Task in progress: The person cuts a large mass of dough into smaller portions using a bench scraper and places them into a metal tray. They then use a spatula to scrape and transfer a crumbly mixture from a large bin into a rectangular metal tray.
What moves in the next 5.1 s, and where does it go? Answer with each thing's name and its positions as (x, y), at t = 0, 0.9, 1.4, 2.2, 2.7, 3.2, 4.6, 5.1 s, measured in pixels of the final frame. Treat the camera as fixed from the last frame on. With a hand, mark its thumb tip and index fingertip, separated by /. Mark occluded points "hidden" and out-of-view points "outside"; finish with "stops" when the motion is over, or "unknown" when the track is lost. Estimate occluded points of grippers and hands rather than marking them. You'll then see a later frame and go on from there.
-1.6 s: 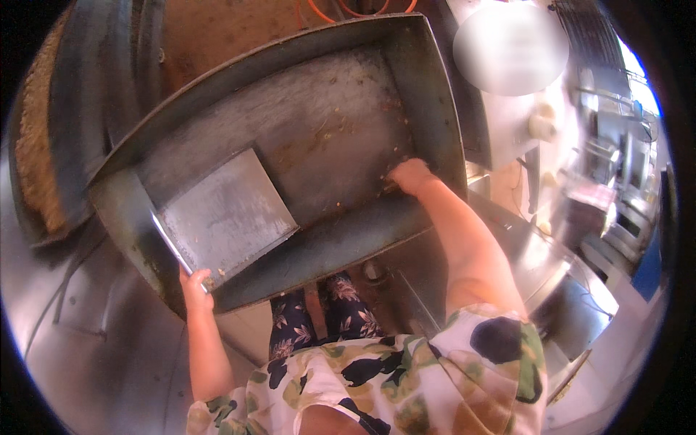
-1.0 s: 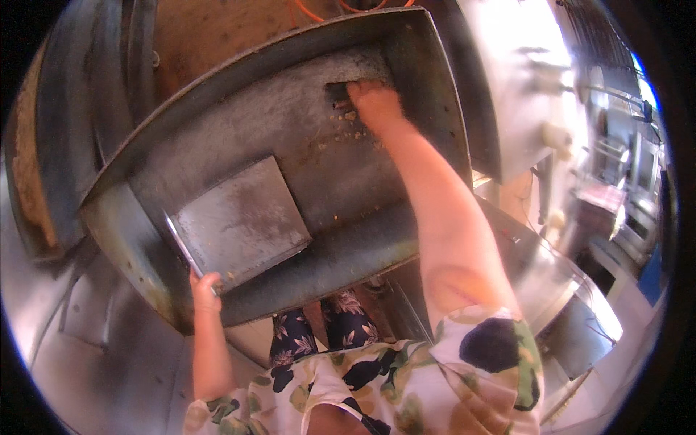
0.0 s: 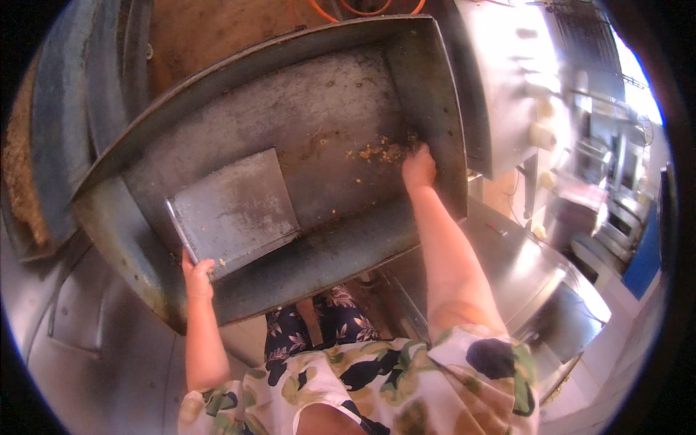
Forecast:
square metal scoop tray: (234, 213) (238, 197) (266, 164) (257, 194) (415, 216) hidden (533, 345) (542, 364)
metal bench scraper: (414, 146) (353, 158) (331, 155) (314, 167) (485, 291) (482, 372) (479, 378) (479, 378)
left hand: (210, 260)/(198, 238) (212, 244)/(203, 221) (230, 212)/(224, 193) (221, 247)/(214, 222) (292, 335)/(277, 271) (604, 404)/(616, 385) (530, 326)/(530, 316) (585, 356)/(585, 346)
right hand: (412, 151)/(420, 143) (364, 165)/(369, 153) (325, 160)/(334, 153) (322, 196)/(332, 179) (539, 359)/(541, 344) outside/(532, 434) (525, 430)/(528, 428) (526, 428)/(529, 427)

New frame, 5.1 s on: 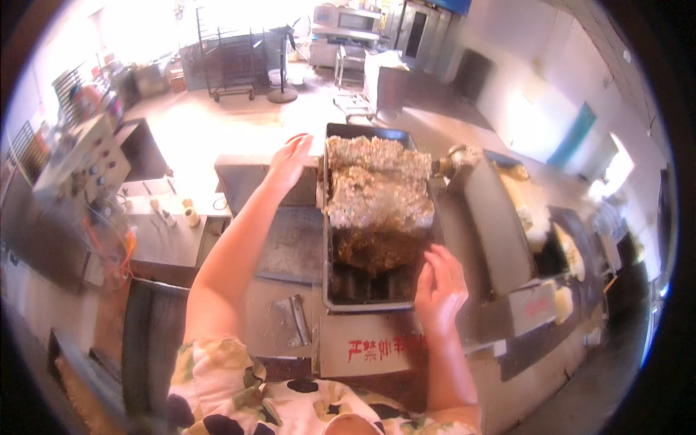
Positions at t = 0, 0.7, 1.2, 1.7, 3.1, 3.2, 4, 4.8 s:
left hand: (306, 143)/(307, 141) (398, 181)/(382, 165) (407, 290)/(407, 270) (411, 244)/(428, 225) (383, 241)/(381, 238) (386, 241)/(382, 239) (390, 244)/(384, 238) (455, 258)/(454, 236)
right hand: (430, 266)/(430, 258) (436, 272)/(436, 262) (441, 280)/(446, 267) (438, 255)/(440, 226) (418, 204)/(406, 195) (422, 187)/(410, 177) (392, 220)/(386, 211) (472, 235)/(434, 217)

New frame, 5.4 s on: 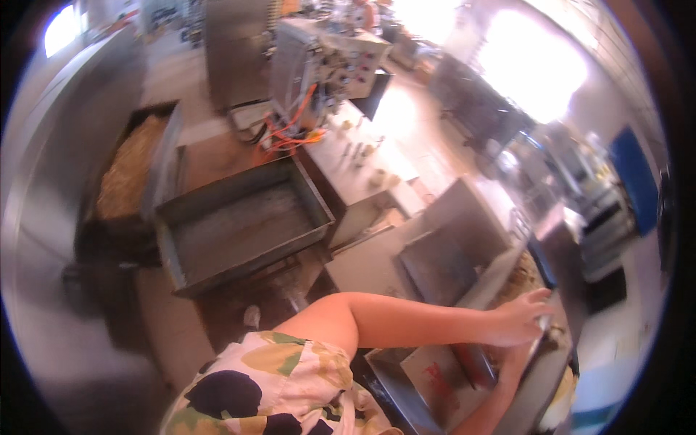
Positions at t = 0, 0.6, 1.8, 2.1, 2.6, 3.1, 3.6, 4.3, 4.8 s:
large empty metal bin: (241, 225) (241, 225) (233, 234) (235, 232) (232, 232) (234, 231) (233, 225) (213, 211) (202, 193)
left hand: (537, 332)/(550, 312) (198, 267)/(201, 263) (114, 249)/(114, 248) (113, 233)/(112, 232) (131, 206)/(131, 207) (143, 175)/(141, 177) (153, 154)/(151, 155) (161, 130)/(160, 130) (154, 123)/(152, 124)
right hand: (516, 331)/(529, 316) (478, 361)/(500, 346) (198, 276)/(205, 281) (202, 279)/(207, 282) (198, 275)/(203, 277) (204, 282)/(209, 283) (200, 272)/(203, 281) (171, 247)/(171, 252) (155, 199)/(154, 203)

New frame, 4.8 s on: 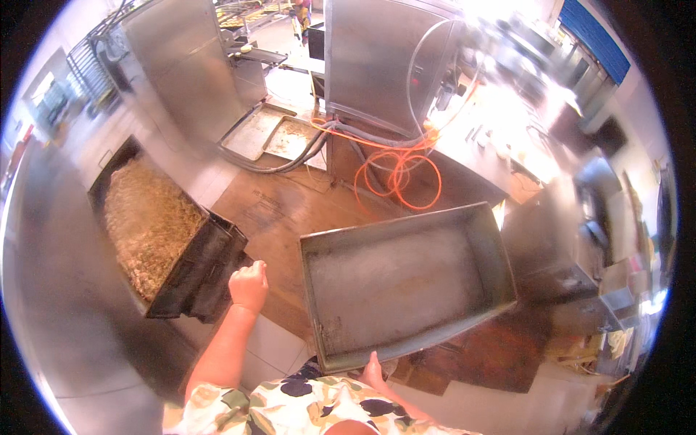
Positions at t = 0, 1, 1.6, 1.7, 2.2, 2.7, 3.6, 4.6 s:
large empty metal bin: (402, 285) (394, 266) (389, 275) (392, 279) (371, 284) (364, 282) (372, 236) (315, 188)
left hand: (264, 266)/(260, 270) (268, 250)/(265, 252) (264, 238)/(263, 220) (265, 240)/(263, 223) (248, 278)/(252, 260) (259, 272)/(252, 273) (310, 225)/(317, 229) (301, 155)/(296, 151)
right hand: (374, 350)/(361, 351) (505, 278)/(516, 278) (504, 272)/(504, 279) (506, 270)/(505, 276) (498, 286)/(491, 295) (490, 283)/(477, 287) (418, 150)/(422, 162) (266, 112)/(272, 115)

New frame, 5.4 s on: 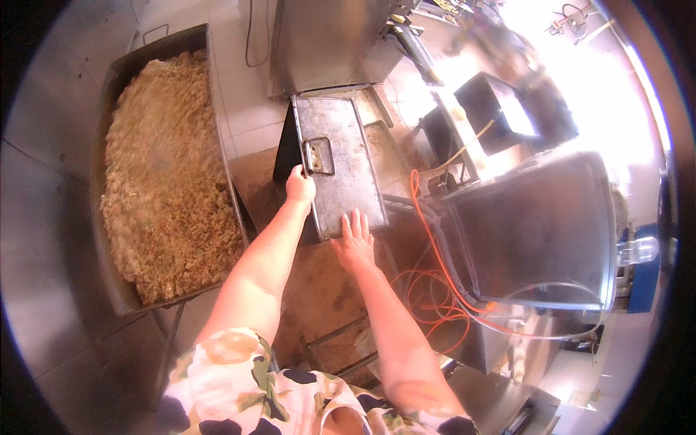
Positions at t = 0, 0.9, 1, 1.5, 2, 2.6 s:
large empty metal bin: (326, 172) (319, 187) stops
metal frame stand: (348, 348) (348, 348) (348, 348) (388, 414) (377, 425) (384, 423)
left hand: (307, 175)/(307, 167) (291, 411)/(272, 385) (279, 416)/(258, 404) (260, 417)/(247, 410) outside outside
right hand: (334, 243)/(345, 216) (372, 404)/(376, 397) (373, 412)/(377, 405) outside outside outside

